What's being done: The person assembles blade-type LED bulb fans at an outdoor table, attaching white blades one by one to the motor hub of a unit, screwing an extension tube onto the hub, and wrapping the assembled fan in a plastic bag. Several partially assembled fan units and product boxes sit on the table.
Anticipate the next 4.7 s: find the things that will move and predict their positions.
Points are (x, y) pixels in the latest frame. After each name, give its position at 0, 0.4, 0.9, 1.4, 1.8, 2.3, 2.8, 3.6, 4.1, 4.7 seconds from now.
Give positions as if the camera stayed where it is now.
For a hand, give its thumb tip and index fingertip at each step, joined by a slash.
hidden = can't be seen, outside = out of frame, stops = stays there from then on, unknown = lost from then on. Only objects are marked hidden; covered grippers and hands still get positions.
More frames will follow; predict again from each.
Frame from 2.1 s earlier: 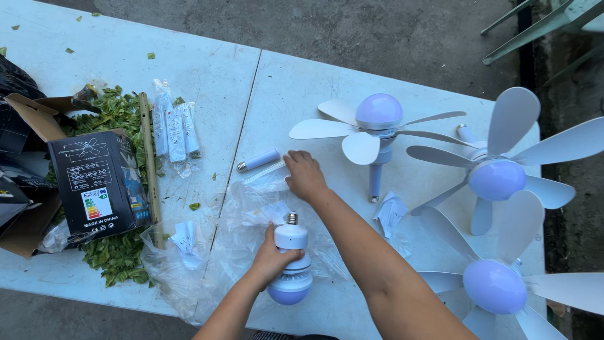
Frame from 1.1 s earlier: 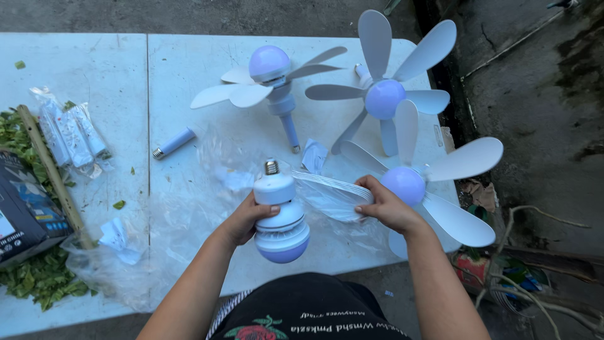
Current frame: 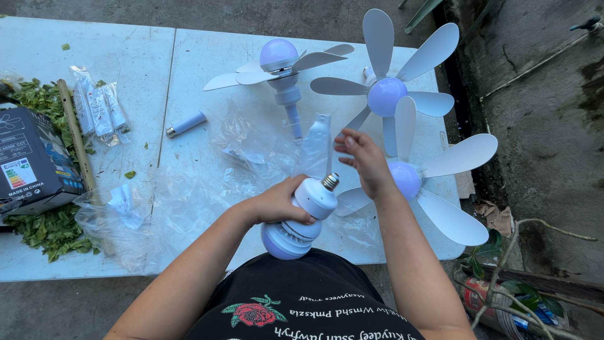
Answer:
white fan motor hub with lavender bulb dome: (298, 219) (292, 218) (275, 215) (236, 215) (241, 207) (279, 193) (269, 184) (285, 190) stops
stack of white fan blades: (315, 151) (320, 147) (339, 149) (318, 180) (319, 206) stops
white fan blade: hidden hidden hidden hidden hidden hidden (322, 186) (361, 162) (364, 163) (383, 145)
left hand: (310, 223)/(317, 185) (303, 224)/(308, 186) (289, 217)/(291, 185) (248, 206)/(238, 186) (252, 203)/(243, 173) (293, 194)/(278, 158) (269, 164)/(258, 157) (278, 162)/(280, 160) (266, 174)/(292, 168) (270, 167)/(299, 172)
right hand: (349, 143)/(344, 136) (317, 167)/(313, 157) (352, 147)/(341, 148) (315, 198)/(327, 183) (317, 201)/(323, 194) (310, 224)/(323, 188) (332, 200)/(328, 188) (376, 157)/(382, 144) (385, 161)/(389, 139) (410, 127)/(404, 111)

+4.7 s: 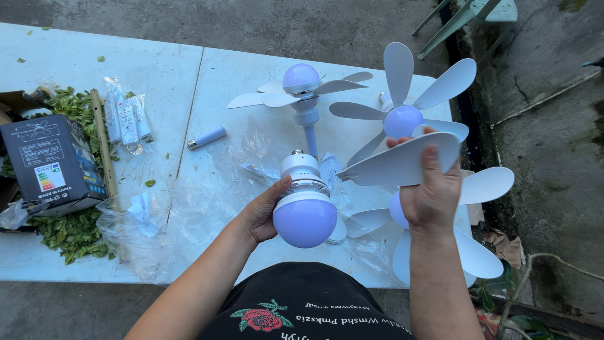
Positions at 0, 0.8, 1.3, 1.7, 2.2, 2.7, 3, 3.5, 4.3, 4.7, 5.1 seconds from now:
white fan motor hub with lavender bulb dome: (304, 199) (313, 203) (308, 187) (274, 189) (281, 186) (287, 188) (276, 189) (282, 185) (306, 191) (356, 209) (357, 213)
white fan blade: (400, 161) (393, 154) (394, 155) (329, 140) (341, 138) (352, 148) (341, 166) (346, 166) (366, 186) (424, 227) (431, 234)
white fan blade: hidden hidden hidden hidden hidden (328, 214) (344, 214) (373, 194) (423, 197) (458, 201) (463, 197)
left hand: (288, 177)/(314, 183) (301, 182)/(327, 187) (296, 170)/(317, 161) (255, 174)/(274, 174) (255, 173)/(283, 175) (267, 178)/(285, 176) (257, 175)/(280, 177) (265, 172)/(285, 176) (298, 174)/(309, 181) (353, 183)/(360, 195) (355, 188)/(360, 201)
right hand: (428, 146)/(421, 130) (414, 131)/(407, 121) (410, 150)/(403, 134) (320, 211)/(332, 196) (338, 223)/(341, 218) (330, 231)/(341, 219) (360, 211)/(358, 202) (392, 185)/(399, 180) (451, 180)/(454, 173) (495, 191)/(501, 185) (495, 183)/(502, 176)

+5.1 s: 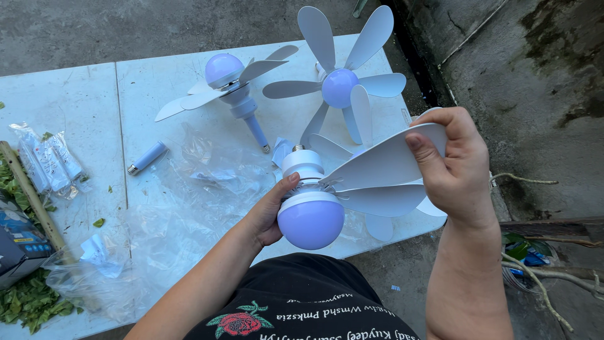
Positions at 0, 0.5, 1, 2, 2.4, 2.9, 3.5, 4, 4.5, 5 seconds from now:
white fan motor hub with lavender bulb dome: (308, 199) (304, 203) (316, 205) (275, 176) (205, 180) (206, 196) (238, 185) (300, 201) (306, 201) (307, 199)
white fan blade: (381, 199) (380, 200) (371, 206) (318, 179) (270, 169) (274, 189) hidden hidden hidden hidden
white fan blade: (385, 160) (380, 157) (398, 146) (344, 121) (262, 135) (268, 157) (304, 163) (367, 202) (373, 206) (378, 203)
white fan blade: hidden hidden hidden hidden (296, 182) (328, 183) (364, 184) (373, 158) (384, 163) (405, 156)
left hand: (294, 176)/(311, 185) (289, 181)/(308, 188) (300, 180)/(325, 190) (251, 167)/(277, 166) (169, 164)/(213, 162) (169, 177)/(214, 183) (214, 175)/(243, 174) (281, 178)/(305, 187) (285, 177)/(310, 182) (286, 174)/(315, 181)
right hand: (409, 138)/(416, 129) (399, 132)/(412, 122) (363, 161)/(365, 154) (318, 139)/(313, 133) (341, 141)/(337, 135) (295, 192)/(311, 171) (361, 172)/(367, 165) (383, 151)/(392, 146) (398, 154)/(407, 138) (420, 151)/(428, 149)

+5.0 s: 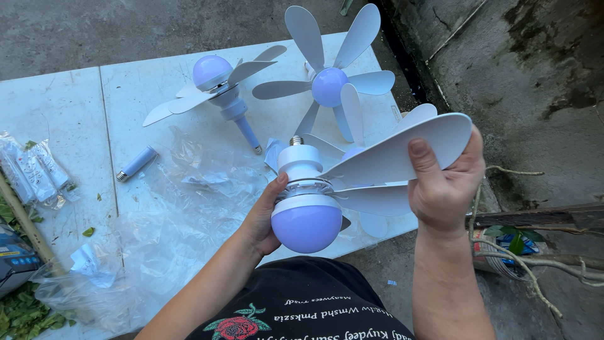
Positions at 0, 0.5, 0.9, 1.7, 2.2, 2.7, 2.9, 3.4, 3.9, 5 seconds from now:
white fan motor hub with lavender bulb dome: (304, 199) (305, 199) (305, 198) (303, 199) (295, 201) (261, 174) (259, 166) (261, 186) (253, 182) (241, 183)
white fan blade: (375, 200) (373, 201) (374, 201) (372, 202) (353, 195) hidden hidden hidden hidden hidden
white fan blade: (401, 153) (395, 157) (401, 158) (391, 157) (375, 155) (335, 132) (329, 113) (316, 142) (300, 143) (301, 151)
left hand: (282, 175)/(311, 180) (282, 174)/(311, 180) (282, 175)/(311, 180) (281, 176)/(311, 181) (277, 184)/(298, 181) (241, 164)/(257, 169) (235, 168)/(246, 160) (253, 194)/(252, 172) (241, 184)/(245, 170) (222, 181)/(235, 170)
right hand: (416, 148)/(424, 145) (412, 151)/(423, 139) (419, 151)/(430, 147) (407, 150)/(419, 137) (382, 155)/(394, 140) (301, 160)/(299, 152) (294, 147)/(290, 142) (291, 165)/(286, 165) (296, 206)/(303, 195) (314, 207)/(307, 199)

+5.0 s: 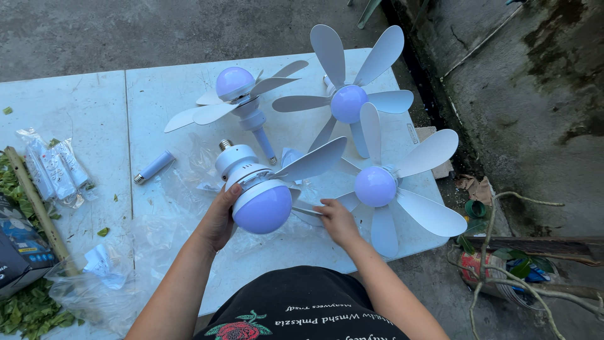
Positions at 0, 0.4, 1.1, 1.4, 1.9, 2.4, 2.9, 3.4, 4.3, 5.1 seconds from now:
white fan motor hub with lavender bulb dome: (253, 189) (272, 189) (287, 195) (287, 195) (289, 197) (291, 196) (288, 200) (286, 198) (282, 169) (241, 187)
white fan blade: hidden hidden hidden hidden hidden hidden hidden hidden (232, 239) (212, 260)
white fan blade: (312, 161) (335, 173) (348, 192) (350, 192) (353, 195) (355, 194) (353, 195) (351, 191) hidden hidden
white fan blade: (309, 211) (398, 182) (350, 175) (351, 173) (354, 174) (356, 175) (342, 178) (344, 168) (356, 100) (279, 132)
left hand: (236, 186)/(247, 175) (257, 178)/(266, 169) (275, 190)/(272, 176) (277, 191)/(272, 174) (278, 191)/(276, 174) (280, 191)/(274, 174) (280, 193)/(275, 176) (276, 190)/(277, 176) (248, 174)/(276, 155) (235, 191)/(220, 173)
right hand: (321, 216)/(315, 208) (433, 185)/(428, 176) (373, 161)/(364, 151) (376, 157)/(367, 147) (381, 158)/(373, 148) (377, 156)/(369, 146) (365, 160)/(358, 151) (354, 163)/(350, 134) (327, 130)/(327, 126) (304, 224)/(310, 213)

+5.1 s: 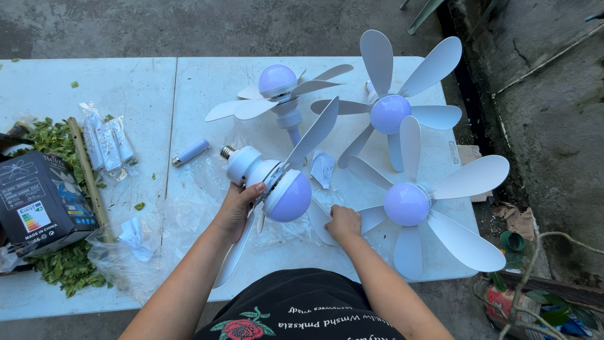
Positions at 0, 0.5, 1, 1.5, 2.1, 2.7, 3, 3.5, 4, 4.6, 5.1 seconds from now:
white fan motor hub with lavender bulb dome: (270, 183) (298, 183) (325, 181) (326, 188) (324, 189) (329, 189) (321, 190) (325, 188) (337, 175) (329, 153) (293, 166)
white fan blade: (234, 251) (255, 242) (275, 239) (270, 240) (270, 242) (275, 238) (267, 243) (270, 238) (267, 223) (257, 169) (229, 183)
white fan blade: (261, 219) (281, 217) (304, 221) (298, 223) (302, 229) (309, 234) (300, 230) (304, 234) (318, 226) (304, 201) hidden
white fan blade: (314, 133) (350, 139) (390, 134) (374, 161) (400, 146) (430, 128) (423, 131) (409, 143) (414, 133) (417, 141) (377, 156)
white fan blade: (320, 217) (387, 201) (409, 167) (388, 173) (374, 172) (368, 137) (365, 148) (369, 131) (261, 167) (256, 109) (209, 141)
left hand: (265, 187)/(251, 167) (291, 182)/(286, 166) (318, 178)/(307, 164) (320, 187)/(316, 170) (317, 187)/(313, 171) (314, 185)/(318, 169) (307, 191)/(312, 166) (314, 179)/(321, 175) (278, 215)/(303, 172) (281, 218)/(269, 199) (262, 175)/(285, 169)
right hand: (326, 227)/(333, 217) (401, 204)/(402, 187) (437, 174)/(438, 155) (414, 162)/(402, 152) (400, 161)/(383, 154) (352, 165)/(350, 144) (347, 174)/(345, 163) (336, 175)/(333, 165) (379, 150)/(374, 149) (376, 142)/(375, 138) (339, 158)/(334, 152)

